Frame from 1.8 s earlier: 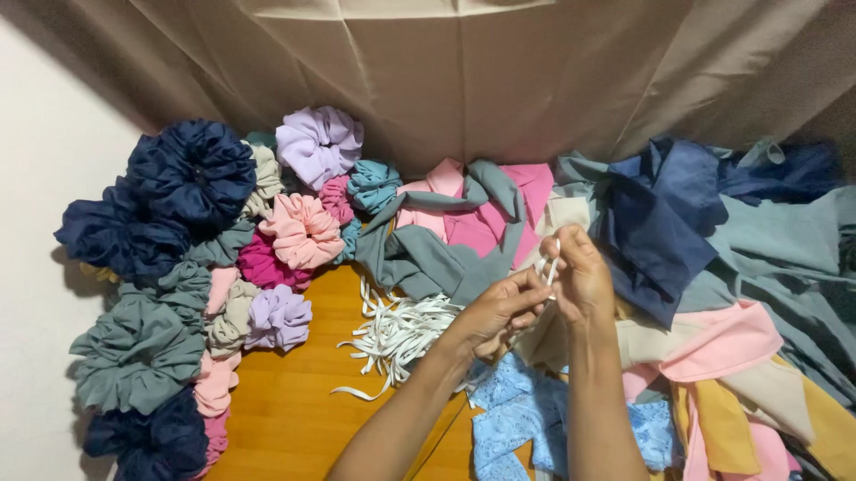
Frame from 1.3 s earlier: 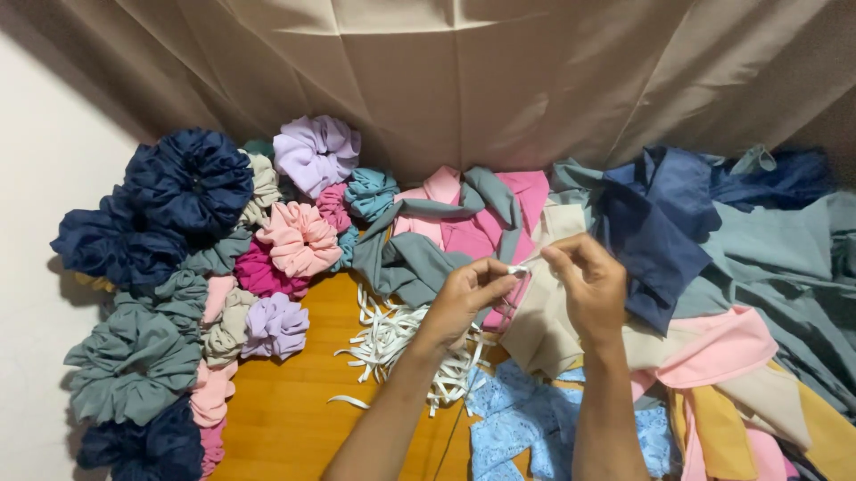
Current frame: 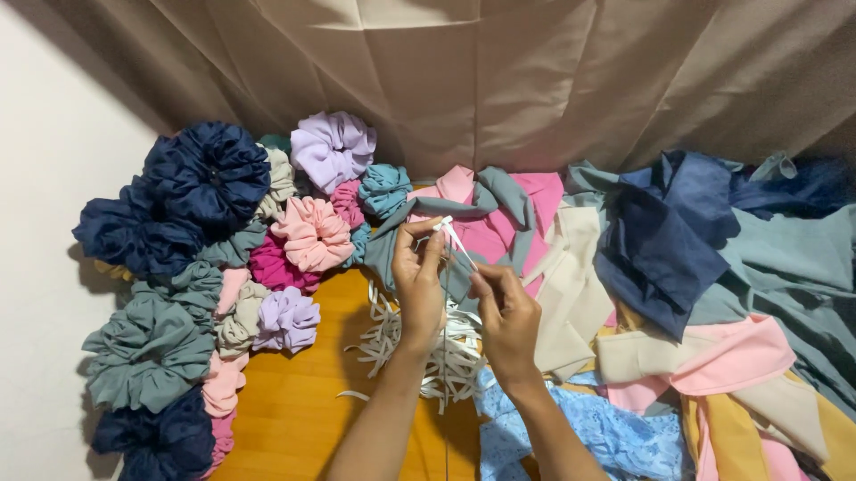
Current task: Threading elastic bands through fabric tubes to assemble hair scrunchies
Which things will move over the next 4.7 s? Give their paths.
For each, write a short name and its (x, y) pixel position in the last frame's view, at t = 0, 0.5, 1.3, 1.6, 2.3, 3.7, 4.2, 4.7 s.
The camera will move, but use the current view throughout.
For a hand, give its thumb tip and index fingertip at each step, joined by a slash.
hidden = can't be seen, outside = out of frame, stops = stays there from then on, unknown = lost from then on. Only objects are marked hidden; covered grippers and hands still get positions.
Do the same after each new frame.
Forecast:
white elastic strip: (460, 247) (456, 255) (446, 280) (440, 287) (426, 279) (456, 292) (448, 290) (405, 311)
thin metal threading rod: (444, 358) (453, 357) (445, 356) (441, 352) (440, 354) (461, 358) (455, 356) (431, 341)
left hand: (439, 231)/(438, 222) (446, 238)/(445, 229) (424, 230)/(424, 223) (410, 228)/(408, 222) (402, 225)/(399, 221) (427, 234)/(425, 228) (422, 230)/(420, 224) (321, 224)/(311, 222)
right hand: (477, 276)/(472, 268) (463, 282)/(470, 280) (459, 310)/(457, 300) (463, 333)/(468, 344) (487, 296)/(476, 260) (472, 323)/(461, 306) (471, 353)/(473, 344) (495, 409)/(491, 396)

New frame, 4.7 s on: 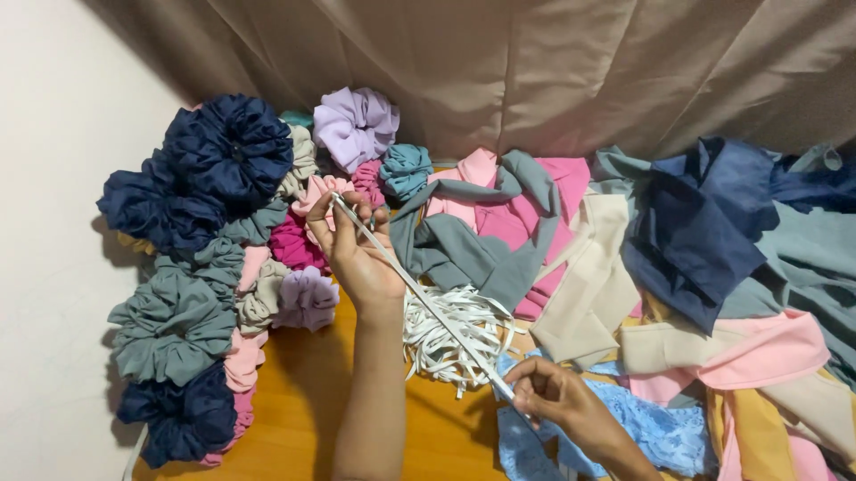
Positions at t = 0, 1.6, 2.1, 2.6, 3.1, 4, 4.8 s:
white elastic strip: (423, 297) hidden (590, 351) (602, 341) (587, 317) hidden hidden
thin metal threading rod: (448, 327) hidden (606, 368) (619, 364) (600, 339) hidden hidden
gray-green fabric tube: (475, 240) (483, 231) (471, 223) (471, 226) (472, 232) (517, 273) (503, 253)
left hand: (340, 205)/(330, 202) (531, 251)/(532, 252) (484, 219)/(500, 208) (512, 227)/(514, 216) (556, 262)/(549, 247) (526, 257)/(523, 226) (640, 339)/(626, 307)

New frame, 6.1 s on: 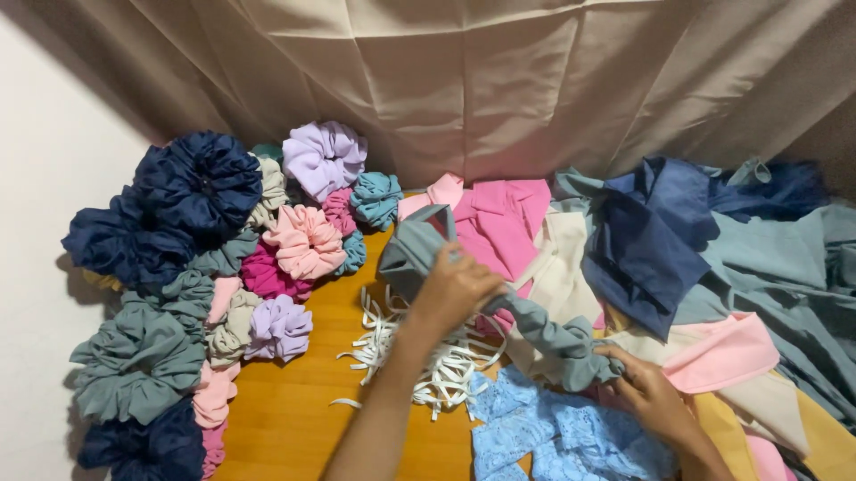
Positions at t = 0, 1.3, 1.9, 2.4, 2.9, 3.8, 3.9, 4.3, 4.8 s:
gray-green fabric tube: (502, 301) (503, 280) (513, 323) (517, 331) (520, 283) (530, 303) (535, 299) (518, 284) (535, 301)
left hand: (504, 291)/(506, 284) (594, 333)/(582, 341) (487, 293)/(478, 282) (473, 291)/(468, 282) (593, 328)/(584, 331) (490, 276)/(465, 213) (464, 268)/(431, 212) (374, 216)/(379, 190) (444, 229)/(445, 233)
right hand: (619, 380)/(594, 352) (599, 375)/(586, 347) (588, 379)/(566, 352) (610, 389)/(582, 362) (605, 377)/(590, 343) (603, 376)/(588, 343) (610, 375)/(594, 344) (620, 371)/(597, 346) (618, 372)/(597, 344)

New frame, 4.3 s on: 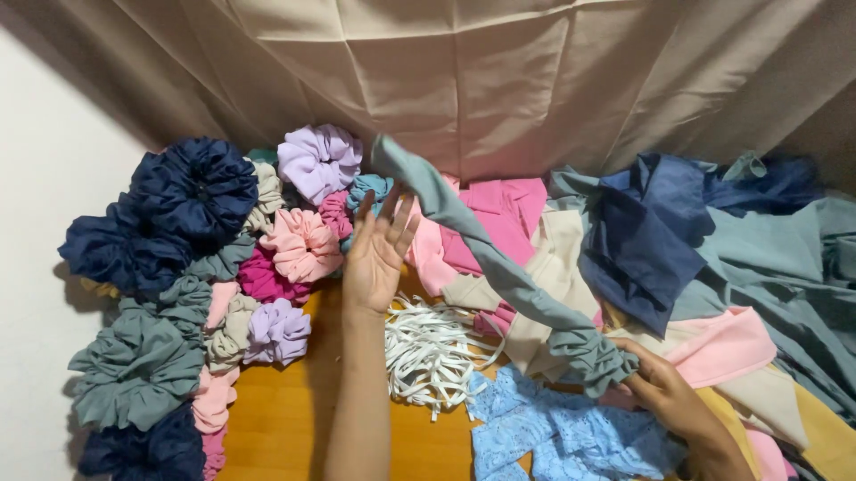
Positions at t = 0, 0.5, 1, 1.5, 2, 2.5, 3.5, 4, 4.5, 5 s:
white elastic strip: hidden hidden hidden hidden hidden hidden (485, 210) (475, 223) (453, 246) (460, 241)
gray-green fabric tube: (515, 283) (532, 300) (537, 319) (534, 310) (551, 332) (552, 315) (555, 314) (558, 330) (538, 341) (545, 338)
left hand: (369, 218)/(374, 192) (440, 230)/(441, 233) (524, 293)/(524, 284) (604, 348)/(614, 325) (543, 314)/(544, 308) (618, 361)/(621, 353) (618, 356)/(623, 351) (454, 232)/(445, 205) (438, 233)/(433, 233) (436, 233)/(439, 224)
right hand: (618, 368)/(595, 343) (616, 369)/(595, 341) (615, 372)/(595, 345) (617, 373)/(603, 342) (614, 375)/(597, 347) (609, 371)/(602, 333) (610, 374)/(597, 337) (605, 377)/(592, 338) (586, 381)/(571, 346) (594, 381)/(576, 344)

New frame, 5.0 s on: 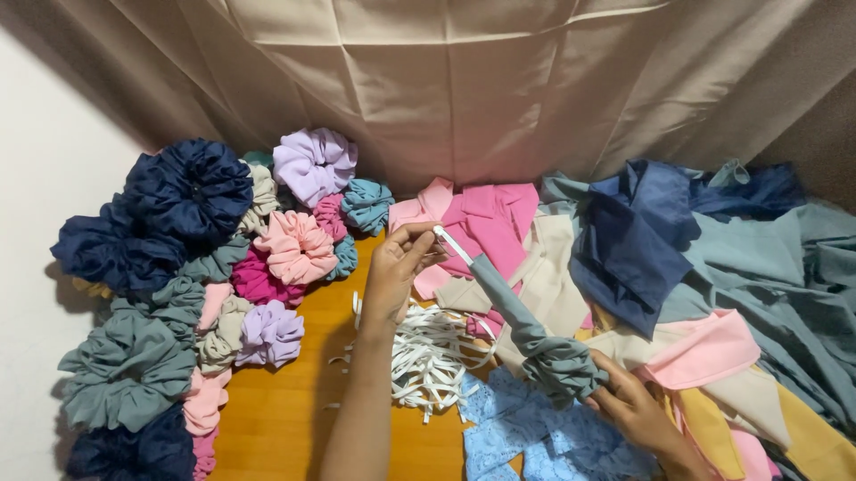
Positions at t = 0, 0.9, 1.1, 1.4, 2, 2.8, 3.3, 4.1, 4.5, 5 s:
white elastic strip: (455, 246) (454, 256) (453, 259) (448, 253) (446, 265) (382, 276) (474, 249) (476, 257) (480, 252) (467, 241)
thin metal threading rod: hidden hidden hidden hidden (451, 276) hidden hidden hidden (469, 227) hidden
gray-green fabric tube: (539, 342) (542, 344) (540, 341) (539, 342) (534, 346) (518, 356) (544, 335) (545, 332) (547, 332) (530, 341)
left hand: (431, 238)/(435, 229) (437, 244)/(435, 241) (436, 243)/(436, 238) (435, 246)/(428, 233) (431, 244)/(427, 248) (294, 225)/(299, 227) (454, 238)/(450, 241) (474, 248)/(463, 233) (483, 254)/(480, 244) (462, 257)/(477, 249)
right hand: (587, 385)/(569, 349) (598, 386)/(581, 349) (595, 385)/(575, 347) (596, 383)/(581, 347) (586, 385)/(575, 349) (575, 394)/(559, 361) (585, 377)/(576, 340) (584, 375)/(576, 339) (584, 371)/(574, 335) (571, 378)/(558, 345)

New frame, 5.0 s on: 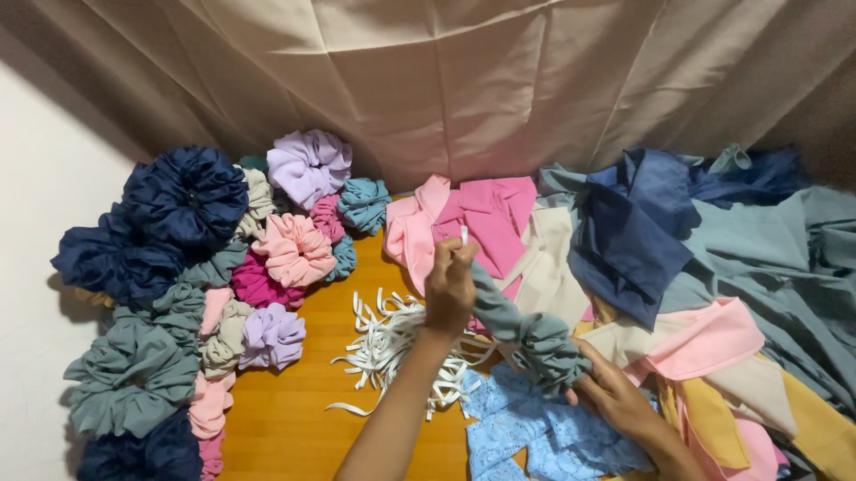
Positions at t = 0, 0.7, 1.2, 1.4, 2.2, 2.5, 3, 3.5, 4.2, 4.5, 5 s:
white elastic strip: (464, 237) (452, 233) (444, 230) (458, 234) hidden hidden hidden hidden (444, 242) (483, 258) hidden
thin metal threading rod: hidden hidden hidden hidden hidden (724, 374) (728, 381) (755, 369) (746, 381) stops
gray-green fabric tube: (531, 335) (516, 324) (523, 327) (526, 327) (498, 273) (504, 288) (520, 284) (501, 281) (526, 303) (524, 317) (522, 304)
left hand: (460, 253)/(474, 245) (423, 238)/(437, 232) (438, 249)/(452, 244) (453, 256)/(468, 251) (310, 230)/(317, 223) (410, 233)/(407, 217) (437, 243)/(441, 241) (302, 233)/(311, 227) (434, 254)/(441, 248) (472, 264)/(477, 261) (376, 237)/(381, 230)
right hand: (573, 371)/(560, 337) (581, 369)/(563, 335) (595, 376)/(573, 343) (588, 380)/(569, 344) (611, 314)/(613, 282) (577, 314)/(574, 285) (586, 314)/(583, 287) (625, 317)/(625, 286) (593, 321)/(592, 297) (569, 330)/(559, 308) (603, 325)/(603, 296)

